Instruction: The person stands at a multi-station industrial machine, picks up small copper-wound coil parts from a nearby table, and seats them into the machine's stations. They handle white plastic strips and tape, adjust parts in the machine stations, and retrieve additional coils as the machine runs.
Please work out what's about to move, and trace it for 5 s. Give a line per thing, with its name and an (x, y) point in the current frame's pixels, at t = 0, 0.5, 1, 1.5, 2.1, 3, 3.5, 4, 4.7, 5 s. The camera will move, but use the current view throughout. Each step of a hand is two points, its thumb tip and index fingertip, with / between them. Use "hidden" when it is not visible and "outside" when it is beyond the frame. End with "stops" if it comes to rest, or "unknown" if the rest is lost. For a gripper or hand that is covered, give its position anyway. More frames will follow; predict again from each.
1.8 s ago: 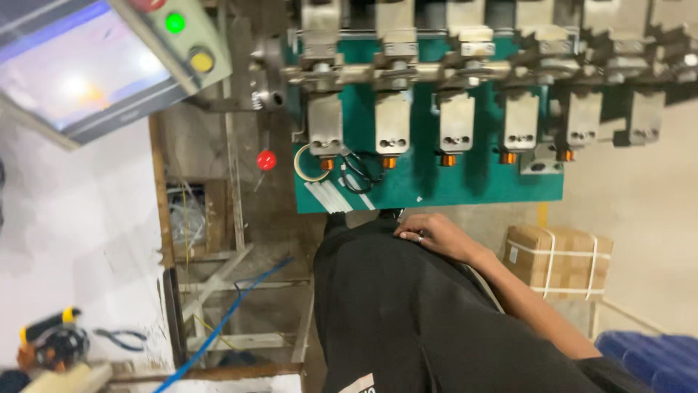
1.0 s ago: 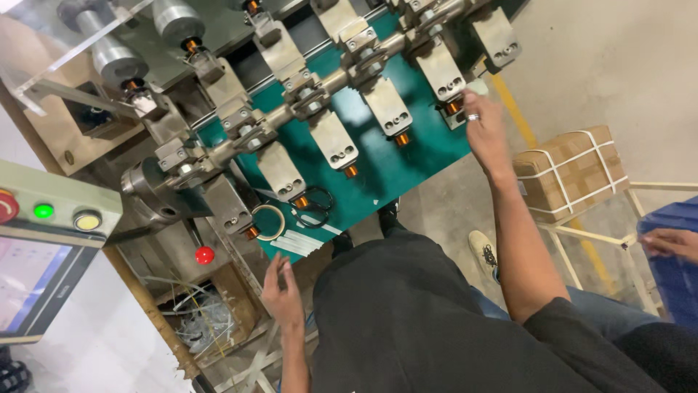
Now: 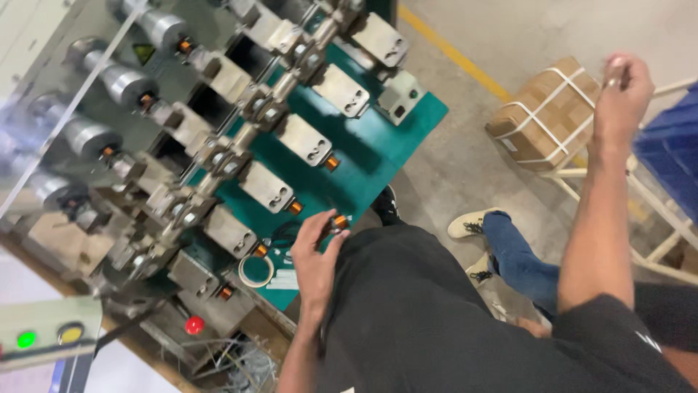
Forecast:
copper coil on black bobbin: (340, 222) (295, 245) (300, 262) (220, 327) (220, 328) (267, 317) (263, 318) (273, 333) hidden hidden
white tape strip: hidden hidden hidden hidden (280, 266) (307, 286) (303, 300) (294, 283) hidden hidden
left hand: (347, 234)/(335, 212) (328, 248)/(310, 227) (336, 259)/(323, 237) (250, 322)/(245, 308) (261, 314)/(251, 302) (313, 288)/(306, 287) (311, 304)/(305, 293) (286, 291)/(296, 287) outside (318, 304)/(314, 293)
right hand: (593, 65)/(604, 59) (348, 237)/(351, 236) (329, 239)/(327, 234) (341, 256)/(342, 261) (300, 274)/(300, 275) (304, 282)/(301, 278) (315, 314)/(305, 292) (309, 296)/(302, 292) (316, 289)/(315, 289) (342, 228)/(345, 237)

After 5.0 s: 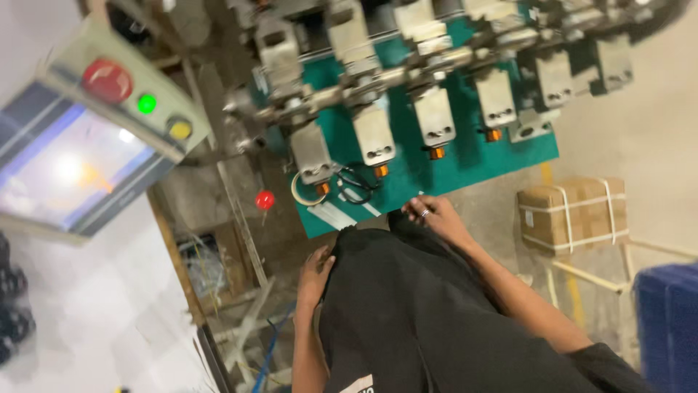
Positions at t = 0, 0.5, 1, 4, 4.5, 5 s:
copper coil on black bobbin: (493, 135) (494, 142) (422, 225) (391, 218) (385, 218) (380, 215)
left hand: (329, 258)/(328, 246) (370, 237)/(371, 221) (414, 230)/(411, 223) (389, 230)/(380, 210) (385, 229)/(375, 209) (384, 227)/(374, 207)
right hand: (413, 204)/(407, 214) (476, 141)/(471, 131) (421, 235)/(406, 207) unknown

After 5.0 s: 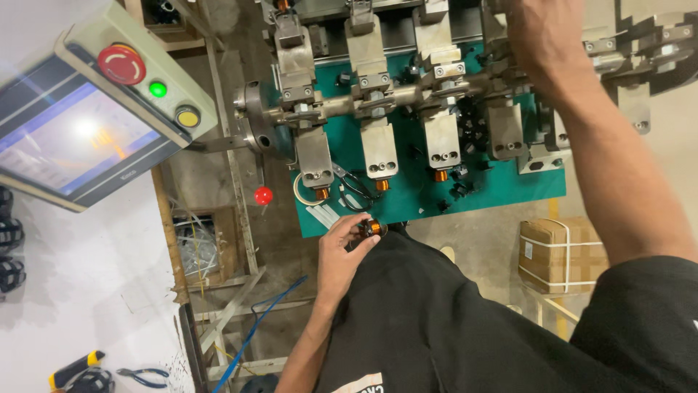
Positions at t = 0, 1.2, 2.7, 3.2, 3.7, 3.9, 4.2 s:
copper coil on black bobbin: (371, 227) (362, 227) (324, 217) (307, 225) (308, 221) (304, 214) (299, 206)
left hand: (376, 238)/(370, 216) (368, 237)/(361, 215) (327, 228)/(321, 204) (313, 234)/(306, 213) (313, 231)/(308, 209) (308, 224)/(301, 202) (304, 216)/(294, 195)
right hand: (528, 7)/(514, 10) (439, 22)/(443, 21) (340, 99)/(334, 88) (299, 33)/(303, 23) (309, 43)/(303, 39) (362, 193)/(361, 190) (381, 243)/(378, 245)

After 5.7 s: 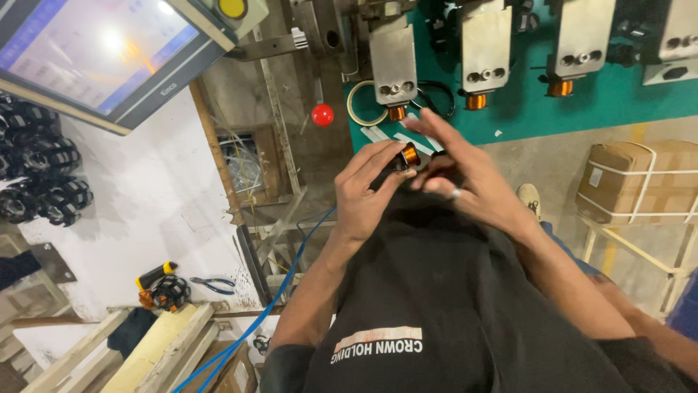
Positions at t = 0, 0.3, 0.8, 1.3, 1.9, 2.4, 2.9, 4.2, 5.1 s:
copper coil on black bobbin: (408, 156) (410, 146) (449, 183) (381, 191) (431, 219) (425, 171) (485, 186) (423, 192) (442, 179)
white tape strip: hidden hidden (414, 146) (414, 146) (414, 146) (414, 146) (414, 146) (414, 146) (442, 183)
left hand: (409, 172)/(398, 142) (419, 163)/(403, 132) (485, 207)/(474, 152) (381, 205)/(384, 175) (426, 232)/(434, 190) (430, 183)/(438, 163) (480, 197)/(484, 167) (423, 202)/(424, 183) (438, 188)/(441, 168)
right hand: (430, 166)/(432, 142) (451, 215)/(449, 205) (492, 181)/(482, 172) (440, 169)/(439, 179) (455, 203)/(443, 187) (463, 220)/(456, 215) (500, 183)/(498, 175) (447, 163)/(441, 166) (465, 170)/(466, 170)

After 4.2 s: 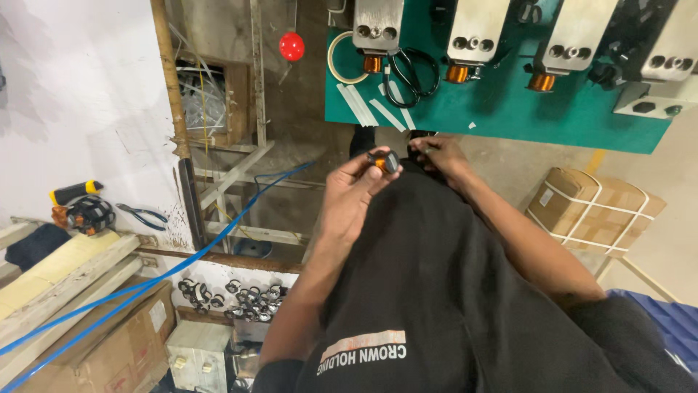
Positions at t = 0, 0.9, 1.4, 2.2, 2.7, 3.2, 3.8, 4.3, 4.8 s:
copper coil on black bobbin: (384, 163) (403, 148) (421, 164) (423, 199) (408, 171) (337, 144) hidden hidden hidden
white tape strip: (387, 115) (403, 154) (435, 152) (439, 209) (424, 158) (332, 130) hidden hidden hidden
left hand: (381, 173)/(387, 153) (397, 156)/(405, 137) (432, 178)/(431, 148) (437, 214)/(443, 193) (426, 181)/(421, 160) (321, 134)/(330, 132) (239, 272)/(219, 286) (426, 92)/(421, 52) (467, 82)/(461, 50)
right hand: (417, 144)/(411, 146) (429, 146)/(430, 147) (439, 176)/(437, 150) (430, 188)/(430, 182) (434, 159)/(434, 151) (356, 154)/(341, 151) (398, 156)/(391, 144) (532, 166)/(524, 158) (516, 111)/(504, 101)

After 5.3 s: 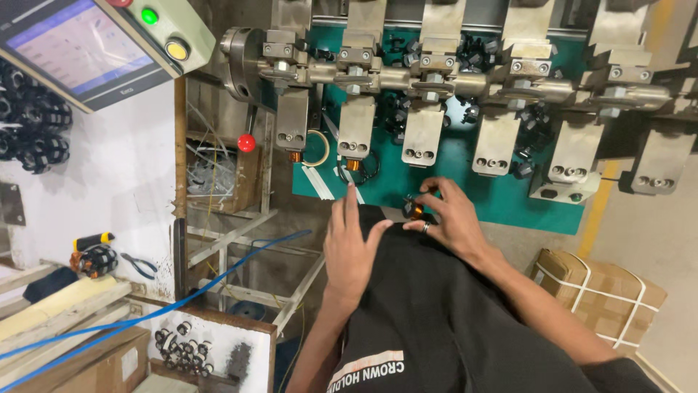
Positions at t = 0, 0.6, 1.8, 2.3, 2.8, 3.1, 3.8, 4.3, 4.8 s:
copper coil on black bobbin: (416, 210) (364, 200) (266, 191) (230, 176) (249, 177) (246, 176) (305, 196) (315, 209) (334, 222)
white tape strip: (357, 193) (357, 193) (357, 193) (357, 193) (363, 199) (353, 187) (299, 218) (320, 219) (333, 212)
left hand: (388, 226)/(358, 195) (381, 213)/(379, 180) (288, 202)/(291, 182) (256, 192)/(260, 177) (279, 192)/(281, 176) (275, 194)/(276, 178) (340, 207)/(345, 190) (349, 213)/(357, 198) (377, 217)/(373, 206)
right hand: (408, 223)/(420, 200) (395, 214)/(396, 192) (378, 214)/(375, 218) (383, 212)/(380, 214) (383, 212)/(382, 216) (382, 206)/(380, 208) (378, 221)/(383, 225) (386, 217)/(391, 221) (377, 205)/(376, 197)

